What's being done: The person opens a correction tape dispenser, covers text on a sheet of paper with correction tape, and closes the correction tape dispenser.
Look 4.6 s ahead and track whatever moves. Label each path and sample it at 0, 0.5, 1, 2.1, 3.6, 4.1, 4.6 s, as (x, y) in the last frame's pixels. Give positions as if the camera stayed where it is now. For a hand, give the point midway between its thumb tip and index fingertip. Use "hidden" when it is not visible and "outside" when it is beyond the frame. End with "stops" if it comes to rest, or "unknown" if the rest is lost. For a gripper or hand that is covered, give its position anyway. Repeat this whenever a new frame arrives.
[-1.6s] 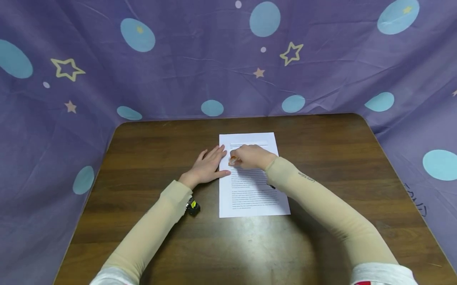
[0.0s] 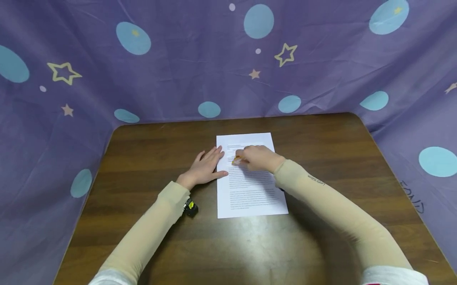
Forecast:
orange correction tape dispenser: (237, 161) (246, 157) (245, 154) (231, 164) (245, 163) (255, 162) (263, 162)
right hand: (236, 162) (243, 160) (241, 157) (227, 167) (244, 167) (253, 166) (263, 165)

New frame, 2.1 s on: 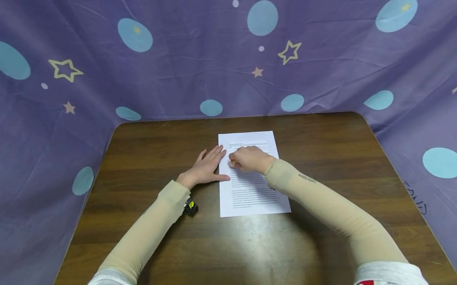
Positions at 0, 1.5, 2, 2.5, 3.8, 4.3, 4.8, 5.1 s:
orange correction tape dispenser: (233, 163) (247, 162) (257, 161) (265, 161) (276, 161) (270, 161) (259, 160) (256, 161)
right hand: (229, 166) (246, 166) (255, 165) (265, 164) (273, 163) (265, 163) (255, 163) (253, 165)

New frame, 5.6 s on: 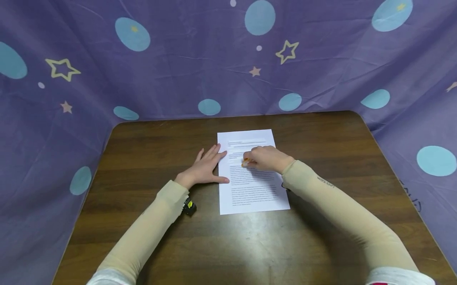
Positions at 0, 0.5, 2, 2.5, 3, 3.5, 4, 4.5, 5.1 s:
orange correction tape dispenser: (246, 162) (244, 162) (265, 161) (272, 160) (273, 161) (269, 160) (247, 160) (234, 164) (232, 165)
right hand: (244, 166) (244, 164) (265, 164) (271, 163) (272, 164) (267, 162) (244, 163) (232, 166) (230, 166)

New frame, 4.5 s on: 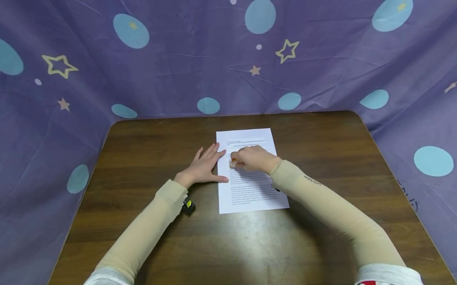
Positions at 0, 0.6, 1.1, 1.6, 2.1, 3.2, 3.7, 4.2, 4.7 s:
orange correction tape dispenser: (233, 163) (231, 164) (234, 164) (242, 163) (245, 164) (260, 158) (261, 160) (257, 158) (256, 162)
right hand: (231, 166) (229, 166) (232, 166) (242, 166) (244, 166) (256, 161) (256, 164) (253, 162) (252, 166)

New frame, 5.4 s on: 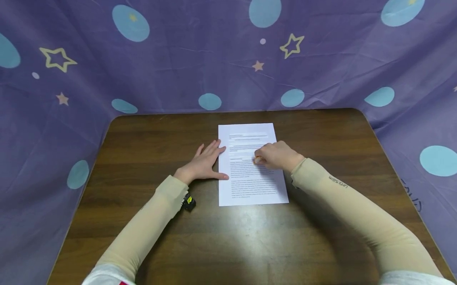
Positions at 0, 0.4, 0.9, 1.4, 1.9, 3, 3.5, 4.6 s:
orange correction tape dispenser: (258, 160) (263, 160) (271, 160) (277, 159) (272, 158) (233, 162) (236, 163) (246, 156)
right hand: (256, 163) (262, 163) (270, 163) (277, 162) (270, 161) (230, 165) (234, 164) (242, 159)

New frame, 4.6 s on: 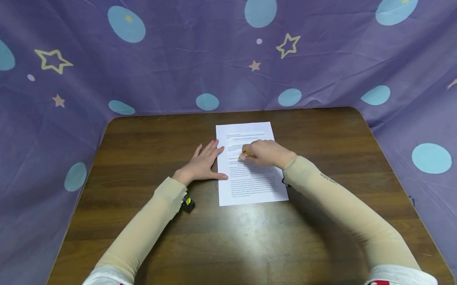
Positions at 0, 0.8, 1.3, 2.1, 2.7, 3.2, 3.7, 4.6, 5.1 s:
orange correction tape dispenser: (243, 156) (253, 157) (260, 161) (263, 162) (267, 162) (278, 160) (276, 159) (244, 158) (234, 162)
right hand: (240, 159) (249, 160) (257, 165) (262, 165) (267, 164) (276, 162) (277, 161) (242, 161) (233, 164)

